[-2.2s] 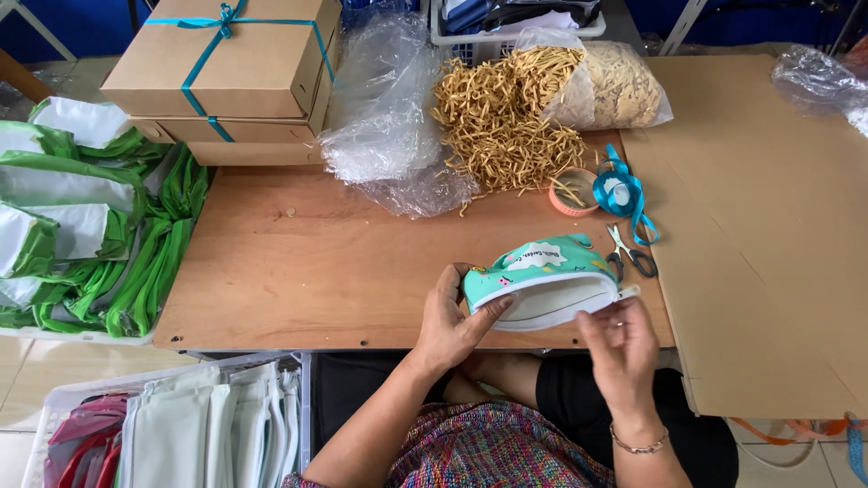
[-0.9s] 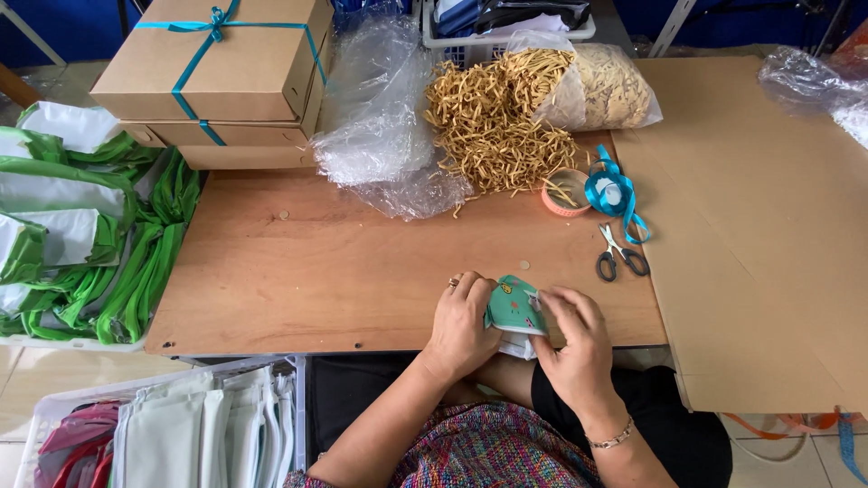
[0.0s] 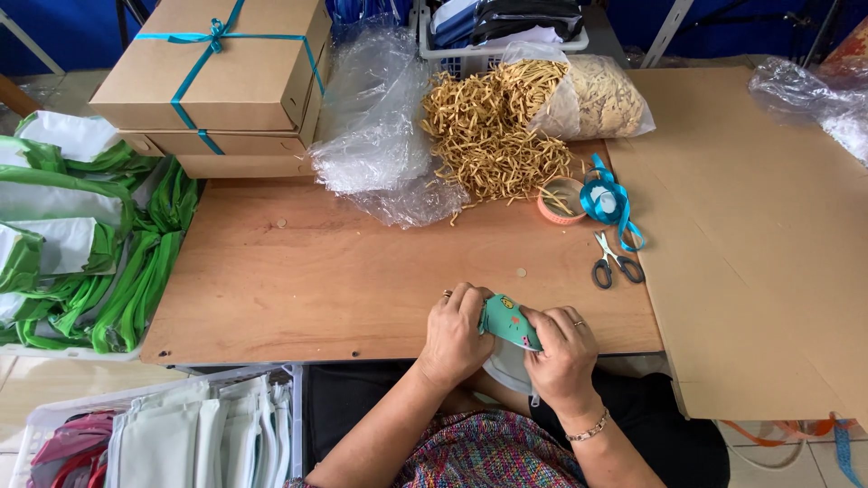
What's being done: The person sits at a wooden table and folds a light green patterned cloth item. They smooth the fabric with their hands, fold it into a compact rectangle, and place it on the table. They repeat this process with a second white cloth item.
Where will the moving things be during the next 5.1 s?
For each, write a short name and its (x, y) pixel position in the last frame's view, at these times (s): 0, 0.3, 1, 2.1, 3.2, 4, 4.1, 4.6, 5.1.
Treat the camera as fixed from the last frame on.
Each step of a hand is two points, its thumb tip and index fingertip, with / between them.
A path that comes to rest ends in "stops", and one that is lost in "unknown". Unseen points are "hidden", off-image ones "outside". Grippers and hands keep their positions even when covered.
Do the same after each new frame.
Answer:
light green patterned zipper pouch: (509, 335) (501, 335) (507, 340) (535, 311) (499, 316) (502, 316) (501, 317) (507, 338) (494, 329)
left hand: (481, 330)/(488, 296) (496, 307)/(492, 293) (483, 315)/(501, 282) (478, 287)/(482, 291) (516, 325)/(499, 300) (505, 310)/(497, 306) (508, 311)/(499, 305) (499, 315)/(491, 309) (493, 306)/(488, 301)
right hand: (539, 323)/(524, 312) (515, 326)/(523, 350) (521, 317)/(525, 329) (552, 303)/(563, 326) (536, 316)/(530, 315) (539, 314)/(534, 314) (532, 326)/(532, 319) (536, 319)/(535, 329) (531, 323)/(529, 292)

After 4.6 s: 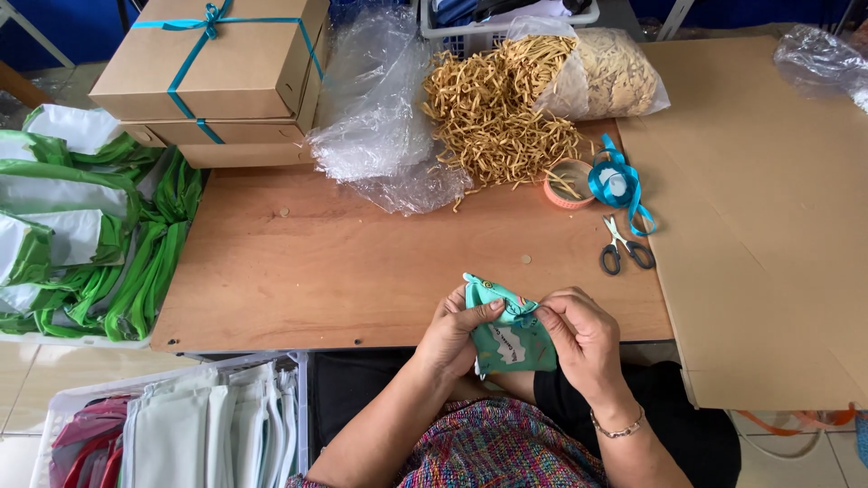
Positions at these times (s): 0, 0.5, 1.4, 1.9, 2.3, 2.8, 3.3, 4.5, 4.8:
light green patterned zipper pouch: (510, 328) (498, 318) (493, 327) (498, 336) (499, 327) (499, 326) (495, 325) stops
left hand: (503, 304)/(494, 298) (497, 295)/(492, 290) (492, 297)/(492, 292) (492, 297)/(491, 295) (494, 297)/(492, 295) (523, 307)/(515, 306) (520, 314)/(507, 311) (509, 311)/(511, 306) (494, 299)/(488, 304)
right hand: (540, 309)/(539, 318) (534, 312)/(532, 281) (517, 315)/(527, 326) (525, 314)/(531, 321) (530, 306)/(529, 311) (528, 320)/(526, 306) (524, 311)/(519, 309) (527, 323)/(525, 294) (543, 309)/(542, 311)

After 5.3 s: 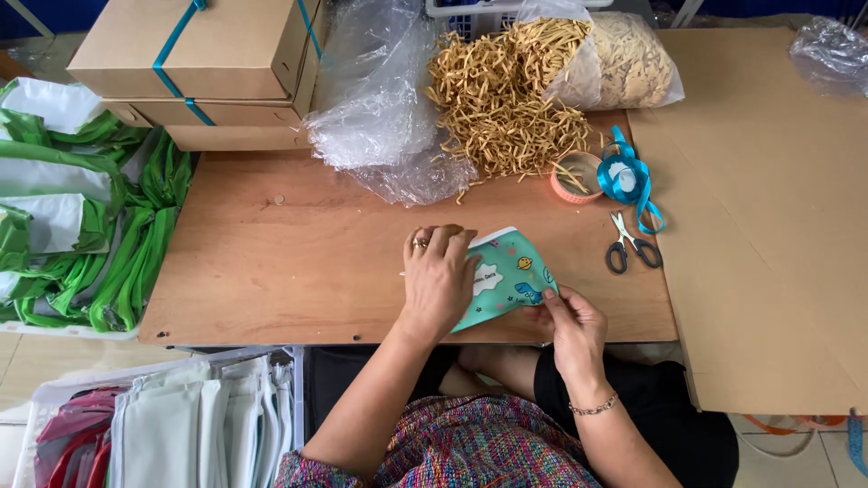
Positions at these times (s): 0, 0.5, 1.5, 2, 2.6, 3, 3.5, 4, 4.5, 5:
light green patterned zipper pouch: (494, 278) (498, 279) (506, 283) (502, 286) (494, 284) (502, 282) (514, 285) (518, 289) (519, 278) (502, 270)
left hand: (480, 258)/(473, 231) (497, 323)/(486, 283) (504, 327)/(498, 282) (555, 303)/(531, 256) (442, 276)/(432, 275) (453, 259)/(440, 246) (469, 270)/(442, 249) (466, 274)/(444, 246) (484, 273)/(462, 282) (454, 262)/(432, 240)
right hand: (541, 290)/(535, 284) (467, 320)/(478, 283) (466, 297)/(479, 257) (513, 281)/(523, 241) (499, 276)/(524, 240) (499, 275)/(524, 240) (494, 277)/(518, 241) (466, 265)/(483, 264) (461, 240)/(467, 250) (502, 257)/(510, 236)

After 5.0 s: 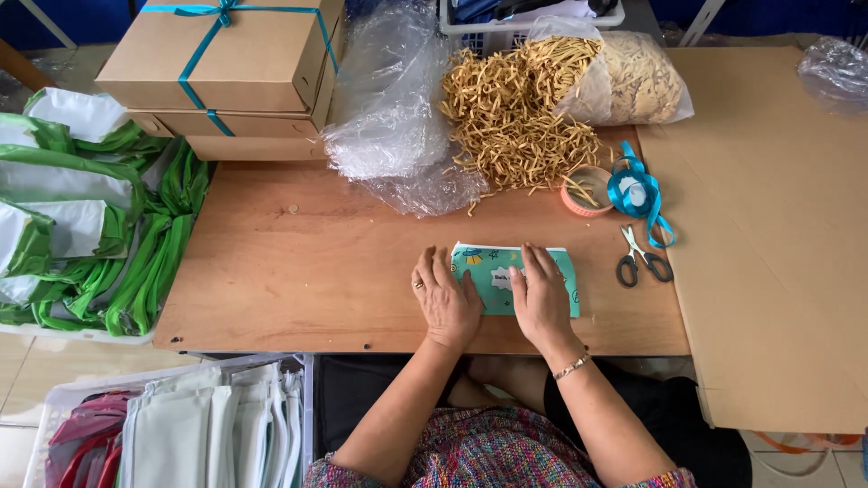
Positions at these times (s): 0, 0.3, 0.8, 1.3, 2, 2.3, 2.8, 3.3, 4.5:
light green patterned zipper pouch: (514, 281) (516, 285) (519, 281) (512, 283) (518, 281) (519, 281) (513, 281) (520, 293) (494, 282)
left hand: (466, 272)/(445, 249) (490, 295)/(483, 258) (493, 295)/(488, 257) (488, 302)/(480, 262) (471, 302)/(455, 299) (469, 302)/(462, 299) (490, 293)/(478, 258) (478, 274)/(480, 256) (477, 306)/(460, 263)
right hand: (514, 268)/(522, 247) (483, 294)/(498, 266) (471, 301)/(489, 268) (516, 287)/(539, 253) (514, 288)/(539, 254) (514, 287)/(538, 254) (515, 286)/(542, 251) (560, 265)/(561, 243) (487, 278)/(528, 248)

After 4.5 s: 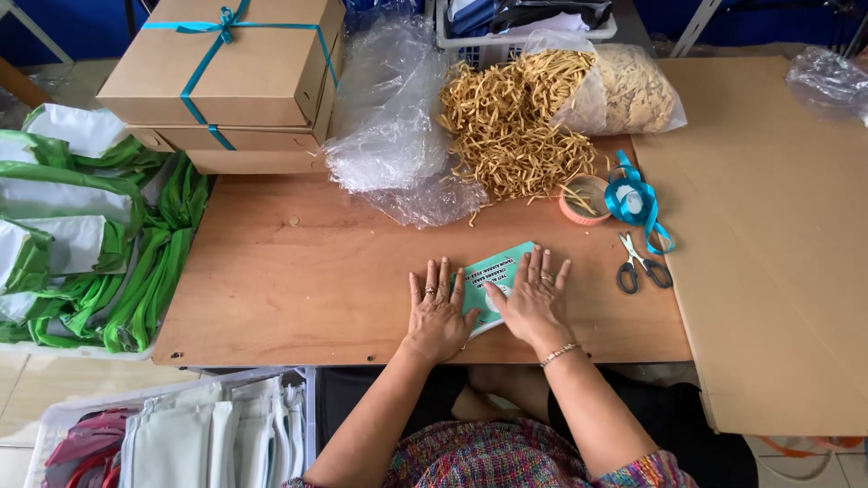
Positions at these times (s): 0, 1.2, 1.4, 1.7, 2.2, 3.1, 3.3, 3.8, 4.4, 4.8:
left hand: (478, 314)/(459, 272) (479, 312)/(462, 272) (476, 313)/(462, 272) (479, 312)/(462, 271) (479, 311)/(460, 271) (482, 305)/(453, 271) (466, 289)/(465, 267) (492, 312)/(496, 281) stops
right hand: (486, 287)/(527, 255) (488, 298)/(507, 271) (468, 307)/(499, 281) (500, 307)/(522, 281) (475, 311)/(504, 283) (509, 305)/(513, 287) (503, 340)/(515, 340) (471, 361)/(493, 347) (486, 347)/(492, 351) (485, 356)/(494, 359)

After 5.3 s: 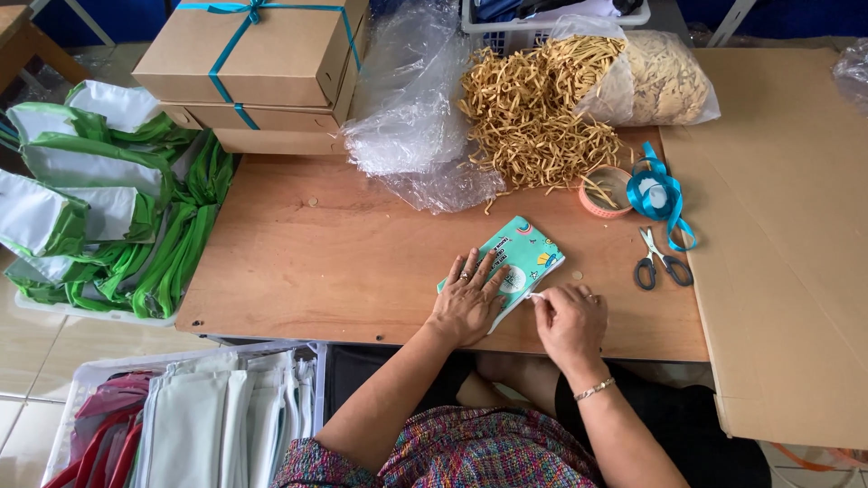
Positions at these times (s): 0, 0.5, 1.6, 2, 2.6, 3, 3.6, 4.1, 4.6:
light green patterned zipper pouch: (503, 274) (503, 273) (502, 271) (503, 270) (498, 267) (503, 269) (526, 242) (508, 268) (510, 267)
left hand: (505, 299)/(508, 267) (510, 302)/(507, 267) (502, 308)/(505, 269) (507, 309)/(506, 267) (509, 306)/(503, 269) (508, 304)/(483, 256) (470, 267)/(473, 274) (484, 280)/(466, 245) (486, 291)/(467, 250)
right hand: (539, 301)/(542, 301) (582, 259)/(587, 256) (468, 283)/(509, 265) (466, 269)/(497, 253) (477, 247)/(502, 230) (529, 245)/(539, 212) (609, 251)/(584, 236) (466, 314)/(486, 276) (468, 295)/(489, 269)

